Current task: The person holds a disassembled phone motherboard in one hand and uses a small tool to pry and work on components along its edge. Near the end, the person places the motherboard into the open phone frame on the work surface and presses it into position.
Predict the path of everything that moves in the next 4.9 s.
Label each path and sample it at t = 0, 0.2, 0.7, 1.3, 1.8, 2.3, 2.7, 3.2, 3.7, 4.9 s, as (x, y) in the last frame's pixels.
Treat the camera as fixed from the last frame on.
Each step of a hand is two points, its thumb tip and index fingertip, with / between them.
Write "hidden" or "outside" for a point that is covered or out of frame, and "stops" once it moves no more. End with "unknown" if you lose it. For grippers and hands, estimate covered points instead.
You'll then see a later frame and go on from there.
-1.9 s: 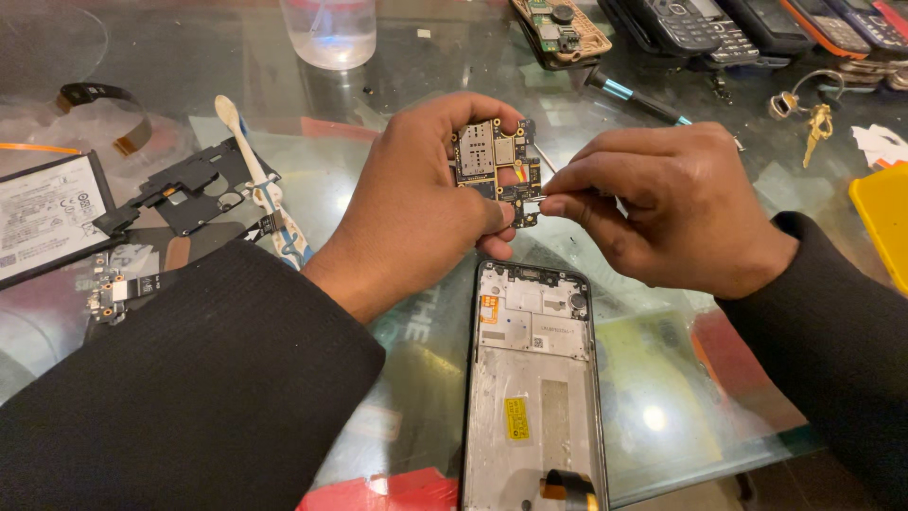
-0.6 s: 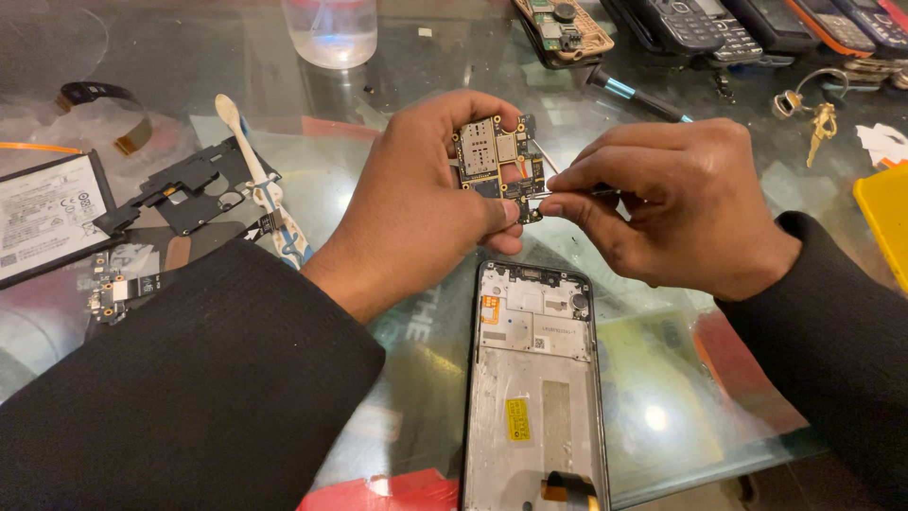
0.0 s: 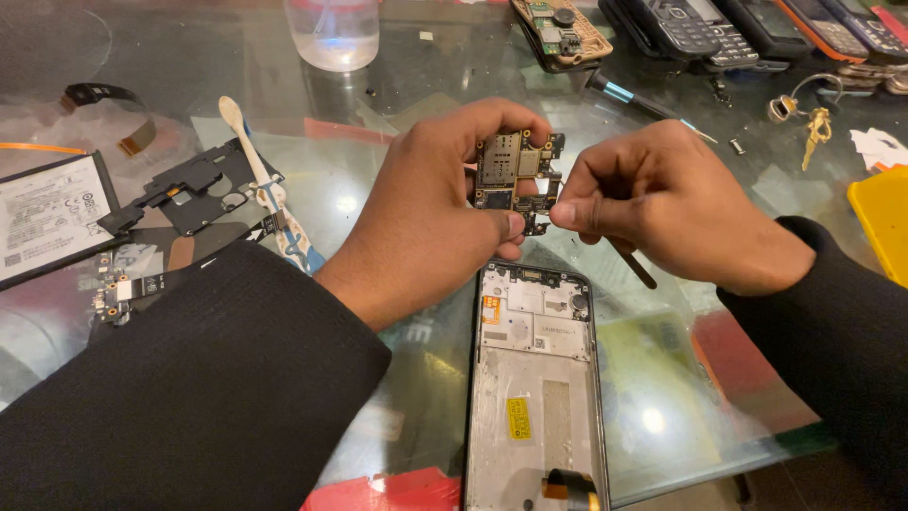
phone motherboard: (516, 183) (524, 187) (518, 180) (506, 183) (508, 187) (502, 177) (493, 171) (487, 162) (480, 157) (507, 157)
small metal tweezers: (585, 209) (587, 208) (587, 205) (587, 198) (590, 203) (596, 193) (601, 168) (603, 167) (604, 165) (582, 189)
left hand: (515, 221)/(553, 147) (516, 225)/(565, 153) (523, 219)/(554, 143) (507, 210)/(531, 137) (510, 209)/(532, 144) (507, 203)/(522, 131) (515, 206)/(517, 131) (508, 198)/(500, 139) (499, 185)/(485, 129) (523, 195)/(502, 135)
right hand: (562, 217)/(579, 231) (563, 216)/(577, 240) (568, 211)/(580, 242) (571, 215)/(562, 186) (581, 204)/(562, 195) (582, 194)/(578, 177) (586, 155)/(573, 139) (637, 153)/(653, 118) (564, 190)/(573, 128) (556, 192)/(560, 193)

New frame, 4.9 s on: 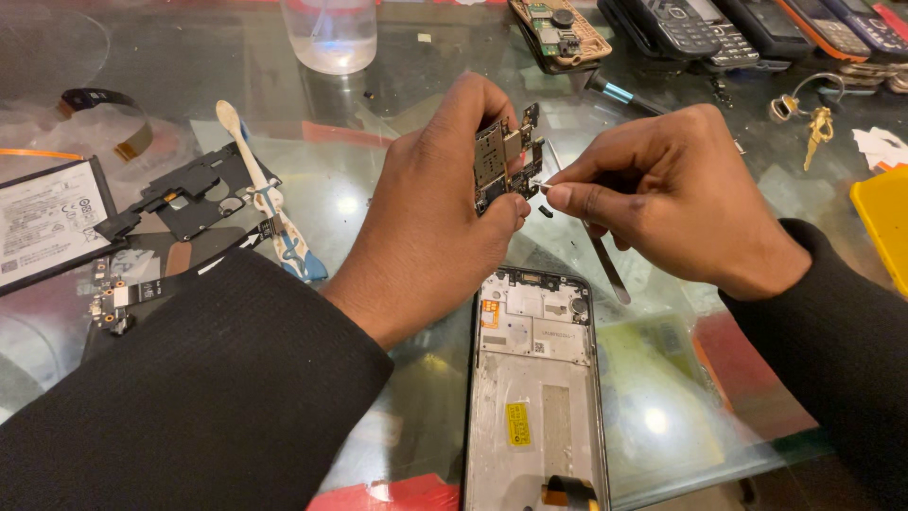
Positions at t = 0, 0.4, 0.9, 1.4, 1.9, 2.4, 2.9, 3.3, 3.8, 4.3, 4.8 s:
phone motherboard: (506, 159) (507, 160) (506, 161) (499, 160) (490, 159) (496, 165) (498, 164) (510, 174) (481, 149) (494, 161) (499, 164)
small metal tweezers: (582, 190) (583, 191) (582, 191) (592, 193) (588, 182) (588, 192) (589, 192) (590, 203) (606, 216) (589, 188) (582, 194)
left hand: (522, 197)/(501, 137) (523, 199)/(505, 140) (524, 203)/(503, 140) (515, 193)/(505, 136) (509, 192)/(497, 132) (511, 199)/(505, 141) (513, 199)/(506, 142) (516, 208)/(526, 146) (495, 175)/(492, 120) (509, 196)/(502, 137) (512, 201)/(509, 143)
right hand: (556, 194)/(560, 194) (556, 192)/(564, 192) (556, 195)/(566, 190) (565, 202)/(567, 190) (562, 193)/(562, 168) (563, 208)/(562, 186) (560, 206)/(562, 188) (563, 211)/(568, 203) (591, 215)/(586, 241) (561, 203)/(561, 185) (552, 206)/(556, 188)

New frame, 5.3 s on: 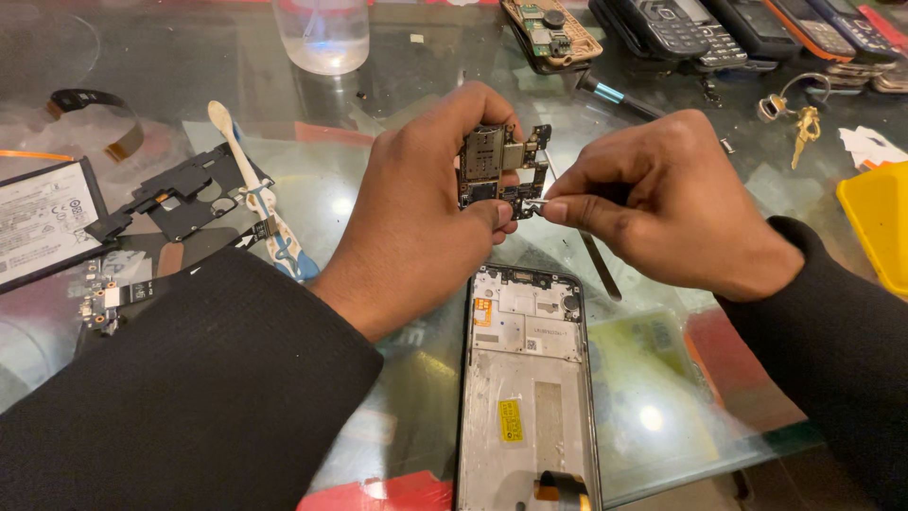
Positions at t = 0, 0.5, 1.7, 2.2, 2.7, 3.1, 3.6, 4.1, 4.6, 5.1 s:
phone motherboard: (502, 172) (500, 170) (510, 173) (520, 183) (504, 183) (481, 157) (490, 179) (476, 166) (467, 166) (463, 166)
small metal tweezers: (579, 203) (576, 200) (580, 207) (587, 212) (583, 210) (596, 192) (585, 110) (562, 73) (596, 174) (572, 170)
open phone frame with yellow sticker: (529, 397) (529, 397) (529, 397) (529, 397) (529, 397) (529, 397) (529, 397) (546, 366) stops
left hand: (503, 207)/(510, 148) (507, 204)/(507, 145) (516, 204)/(519, 150) (515, 211)/(519, 154) (505, 206)/(525, 151) (491, 177)/(497, 122) (513, 249)/(530, 198) (487, 226)/(507, 172) (488, 219)/(494, 114) (479, 189)/(482, 122)
right hand: (556, 211)/(561, 203) (553, 208)/(556, 195) (560, 212)/(574, 212) (566, 225)/(577, 239) (561, 218)/(568, 212) (564, 198)/(564, 195) (557, 102)/(556, 94) (543, 71)/(522, 56) (563, 230)/(516, 123) (553, 196)/(522, 142)

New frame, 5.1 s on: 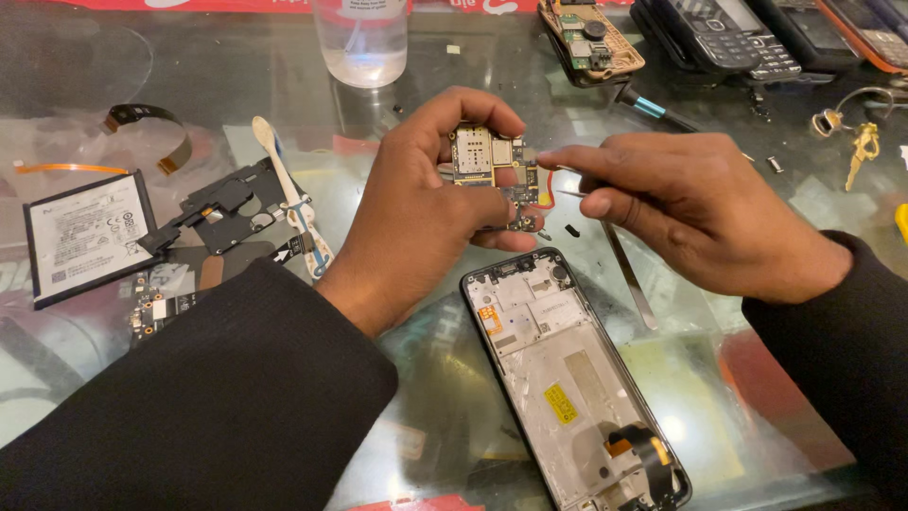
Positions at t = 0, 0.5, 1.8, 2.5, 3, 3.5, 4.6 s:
phone motherboard: (495, 179) (493, 190) (501, 212) (502, 205) (509, 203) (514, 192) (515, 191)
small metal tweezers: (606, 185) (600, 217) (597, 235) (591, 231) (588, 227) (594, 220) (594, 209)
left hand: (510, 202)/(516, 134) (525, 200)/(525, 154) (534, 237)/(492, 197) (523, 217)/(518, 175) (527, 212)/(524, 165) (529, 211)/(550, 136) (529, 190)/(548, 135)
right hand: (585, 210)/(555, 155) (575, 254)/(561, 203) (566, 261)/(549, 225) (568, 251)/(557, 228) (569, 247)/(562, 229) (572, 230)/(575, 248) (580, 230)/(576, 203)

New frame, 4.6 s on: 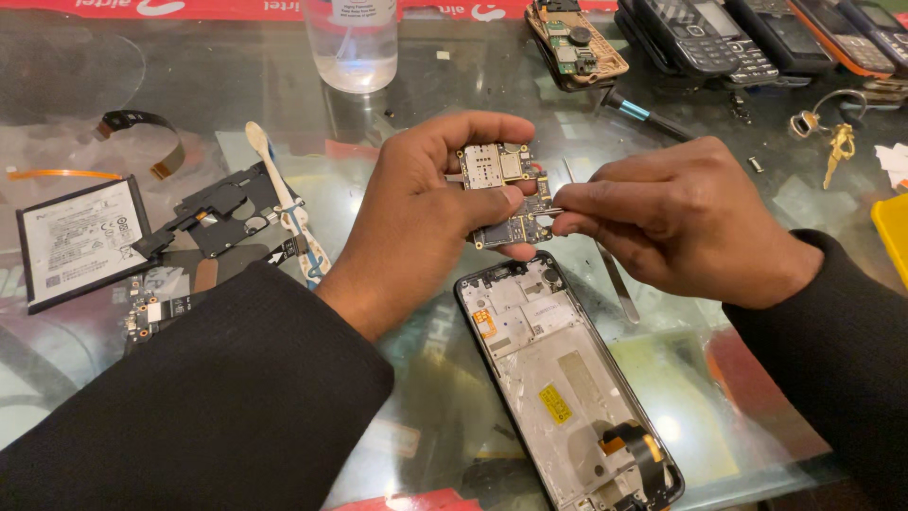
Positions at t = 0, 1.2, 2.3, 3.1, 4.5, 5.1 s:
phone motherboard: (505, 193) (500, 184) (513, 191) (498, 176) (481, 163) (473, 156)
left hand: (519, 192)/(537, 138) (512, 186)/(534, 123) (530, 187)/(556, 131) (509, 173)/(528, 114) (491, 159)/(509, 101) (483, 150)/(496, 89)
right hand: (570, 230)/(566, 204) (578, 227)/(575, 194) (574, 230)/(583, 217) (576, 224)/(583, 231) (585, 223)/(537, 192) (588, 214)/(527, 168)

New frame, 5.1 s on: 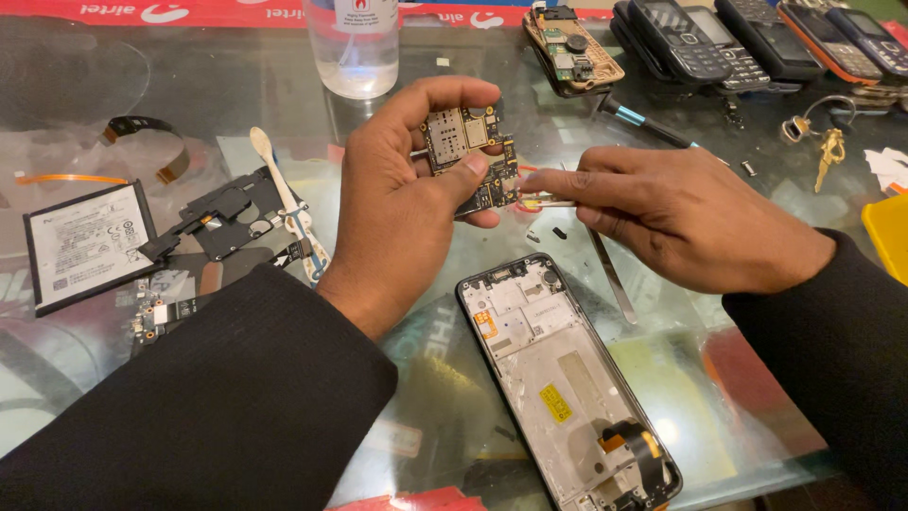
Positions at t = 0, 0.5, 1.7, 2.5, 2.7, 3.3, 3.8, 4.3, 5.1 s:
phone motherboard: (472, 160) (475, 163) (500, 188) (503, 192) (505, 192) (516, 202) (517, 203) (510, 198) (505, 192)
small metal tweezers: (575, 203) (576, 202) (588, 202) (594, 202) (597, 203) (587, 201) (581, 200) (602, 174) (596, 187)
left hand: (482, 154)/(495, 95) (487, 159)/(501, 99) (516, 188)/(531, 131) (512, 189)/(537, 134) (509, 187)/(533, 136) (502, 196)/(540, 143) (504, 201)/(544, 150) (492, 185)/(534, 141) (469, 116)/(522, 137)
right hand: (586, 217)/(525, 172) (585, 222)/(527, 181) (581, 219)/(560, 188) (592, 218)/(568, 186) (588, 222)/(564, 183) (584, 214)/(569, 184) (588, 208)/(572, 192) (597, 185)/(587, 150) (596, 202)/(582, 167)

